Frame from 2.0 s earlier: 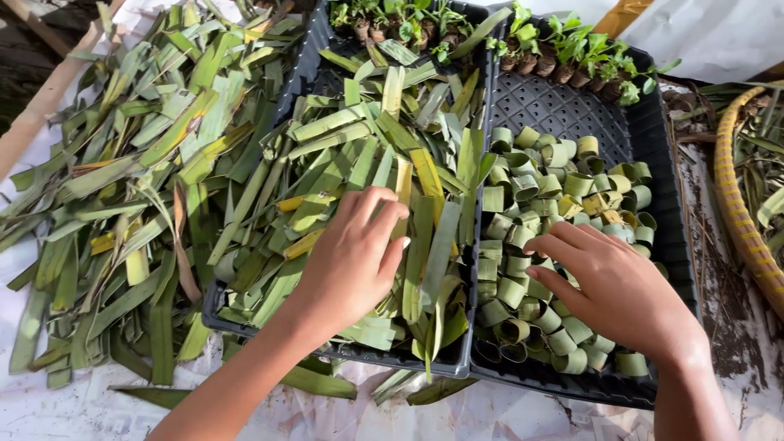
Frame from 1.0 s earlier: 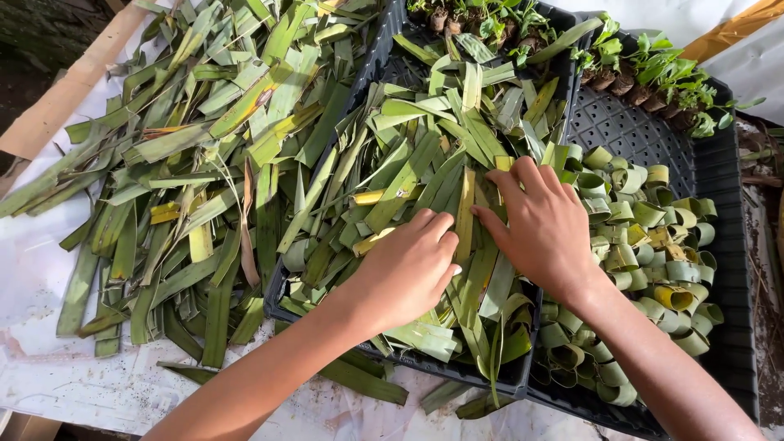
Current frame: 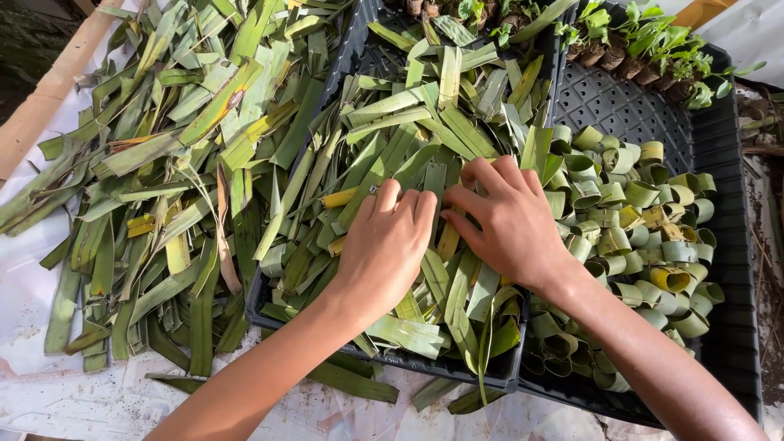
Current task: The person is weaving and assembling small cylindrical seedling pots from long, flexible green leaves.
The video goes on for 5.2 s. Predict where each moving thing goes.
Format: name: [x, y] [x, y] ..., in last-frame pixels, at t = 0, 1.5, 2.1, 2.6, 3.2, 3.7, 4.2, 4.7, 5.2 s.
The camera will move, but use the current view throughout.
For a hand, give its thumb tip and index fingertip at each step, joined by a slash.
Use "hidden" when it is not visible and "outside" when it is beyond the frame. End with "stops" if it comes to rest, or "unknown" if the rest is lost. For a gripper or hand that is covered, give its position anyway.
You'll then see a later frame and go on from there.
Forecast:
green leaf strip: hidden [566, 218] [667, 231] [651, 244] [659, 269] [660, 279] [644, 273] [629, 245] [644, 268]
left hand: [405, 230]/[423, 209] [544, 231]/[556, 210] [639, 219]/[641, 184] [638, 270]/[640, 246] [630, 286]/[642, 270] [655, 296]/[655, 298] [639, 277]/[642, 280] [605, 260]/[634, 235] [614, 278]/[653, 256]
right hand: [447, 213]/[456, 201] [579, 228]/[650, 171] [696, 279]/[693, 260] [628, 304]/[642, 315] [689, 262]/[714, 240] [680, 269]/[677, 266] [655, 272]/[678, 237] [623, 288]/[627, 258] [625, 292]/[665, 276]

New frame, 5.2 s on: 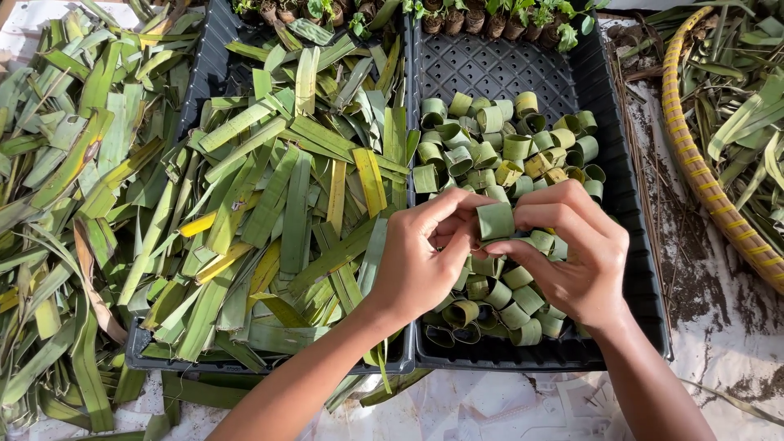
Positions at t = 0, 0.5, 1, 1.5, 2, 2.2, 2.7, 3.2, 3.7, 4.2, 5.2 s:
green leaf strip: [495, 220] [518, 212] [498, 214] [486, 210] [480, 201] [478, 203] [480, 204] [483, 208] [475, 200] [486, 222] [483, 221]
left hand: [472, 236]/[495, 207] [505, 248]/[505, 215] [487, 227]/[492, 215] [478, 220]/[484, 216] [470, 221]/[470, 206] [469, 223]/[468, 206] [477, 222]/[479, 212] [480, 228]/[486, 217] [458, 215]/[469, 208] [469, 224]/[482, 215] [463, 221]/[481, 218]
right hand: [488, 247]/[513, 224] [512, 234]/[532, 239] [506, 245]/[516, 237] [513, 246]/[519, 244] [538, 233]/[515, 232] [507, 235]/[499, 233] [503, 222]/[492, 250] [511, 226]/[497, 249] [506, 227]/[484, 242] [512, 232]/[497, 254] [510, 232]/[502, 254]

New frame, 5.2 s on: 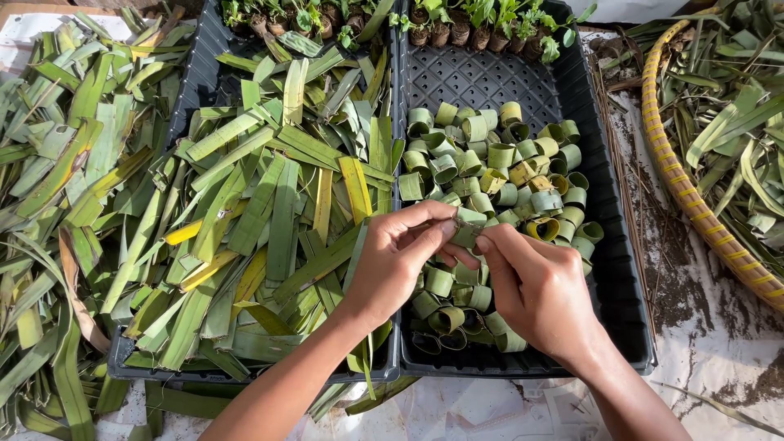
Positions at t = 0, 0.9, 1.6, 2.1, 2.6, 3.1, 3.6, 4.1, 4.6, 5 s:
green leaf strip: [468, 227] [481, 244] [467, 221] [456, 219] [444, 217] [442, 228] hidden hidden hidden hidden
blue-green leaf strip: [283, 220] [283, 220] [283, 220] [283, 220] [283, 220] [283, 220] [283, 220] [283, 220] [266, 204] [218, 212]
left hand: [449, 227]/[466, 224] [474, 255]/[480, 255] [465, 242]/[468, 219] [453, 233]/[449, 204] [435, 236]/[445, 204] [445, 246]/[452, 223] [275, 253]/[243, 205] [303, 248]/[275, 228] [260, 224]/[249, 216] [227, 220]/[203, 197]
right hand: [494, 236]/[487, 258] [486, 257]/[507, 269] [506, 229]/[515, 250] [537, 201]/[534, 240] [507, 243]/[514, 245] [507, 243]/[505, 232] [393, 249]/[395, 242] [340, 261]/[336, 258] [346, 266]/[343, 261] [358, 264]/[354, 260]

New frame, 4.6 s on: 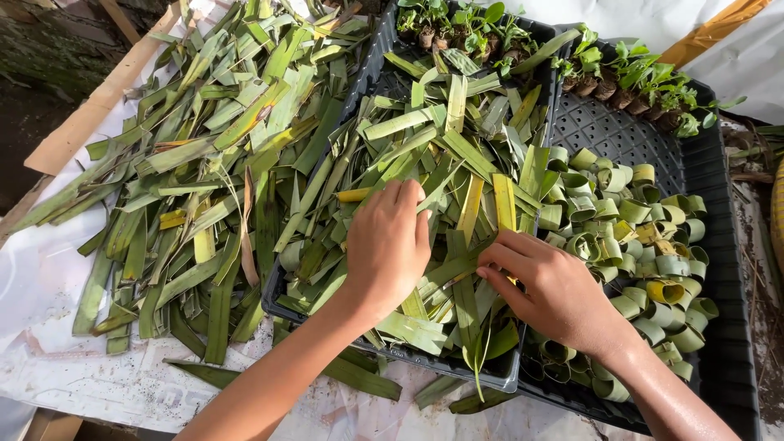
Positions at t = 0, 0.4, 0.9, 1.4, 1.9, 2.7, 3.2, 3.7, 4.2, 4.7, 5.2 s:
blue-green leaf strip: [431, 196] [455, 194] [593, 297] [623, 285] [632, 278] [614, 269] [610, 256] [626, 266] [664, 261] [650, 264] [618, 254]
left hand: [418, 213]/[415, 203] [459, 203]/[452, 178] [619, 287]/[625, 268] [619, 285]/[625, 295] [628, 288]/[635, 285] [586, 261]/[620, 250] [595, 262]/[624, 240] [602, 283]/[641, 252] [658, 281]/[667, 268] [649, 283]/[654, 272] [613, 263]/[613, 252]
right hand: [490, 273]/[486, 268] [507, 274]/[503, 270] [630, 280]/[631, 260] [686, 278]/[697, 268] [645, 288]/[645, 260] [633, 289]/[627, 255] [613, 309]/[640, 261] [626, 286]/[642, 293] [656, 274]/[665, 290] [644, 277]/[649, 292] [629, 299]/[642, 284]

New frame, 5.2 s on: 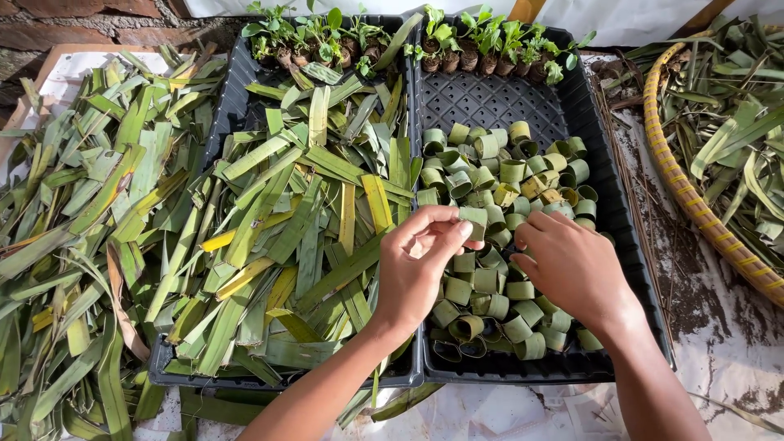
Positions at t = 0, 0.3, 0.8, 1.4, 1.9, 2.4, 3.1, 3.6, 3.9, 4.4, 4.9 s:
blue-green leaf strip: [472, 223] [472, 221] [465, 220] [470, 222] [475, 227] [483, 237] [471, 225] [478, 237] [480, 240] [481, 229] [480, 227]
left hand: [465, 233]/[467, 222] [465, 231]/[466, 214] [464, 232]/[461, 220] [465, 236]/[464, 224] [470, 241]/[468, 228] [484, 262]/[487, 248] [457, 225]/[468, 219] [461, 238]/[476, 223] [464, 242]/[476, 226] [465, 241]/[474, 219] [476, 237]/[475, 229]
right hand: [520, 257]/[528, 240] [528, 255]/[530, 249] [511, 283]/[511, 275] [483, 257]/[481, 256] [496, 254]/[488, 251] [508, 265]/[500, 265] [496, 237]/[483, 252] [502, 258]/[491, 257] [502, 260]/[492, 258] [504, 249]/[492, 247] [489, 240]/[485, 264]

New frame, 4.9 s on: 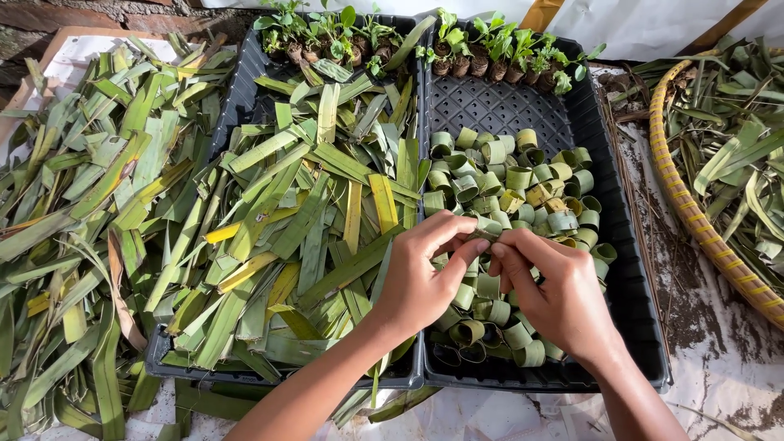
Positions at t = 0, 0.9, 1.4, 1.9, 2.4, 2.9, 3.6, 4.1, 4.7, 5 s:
blue-green leaf strip: [488, 230] [497, 254] [474, 230] [472, 224] [472, 231] [483, 226] [496, 242] hidden hidden hidden
dark olive leaf strip: [345, 269] [345, 269] [345, 269] [345, 269] [345, 269] [345, 269] [345, 269] [345, 269] [345, 269] [364, 230]
left hand: [484, 240]/[483, 231] [488, 281]/[496, 253] [483, 247]/[475, 227] [478, 243]/[476, 224] [467, 243]/[466, 223] [469, 245]/[485, 222] [468, 245]/[481, 231] [378, 257]/[389, 243] [334, 280]/[348, 251] [337, 244]/[348, 242]
right hand: [497, 244]/[492, 268] [519, 282]/[510, 286] [502, 270]/[517, 287] [521, 250]/[526, 269] [507, 278]/[519, 291] [523, 267]/[530, 279] [537, 261]/[534, 256] [481, 280]/[473, 271] [406, 251]/[392, 229] [410, 236]/[400, 225]

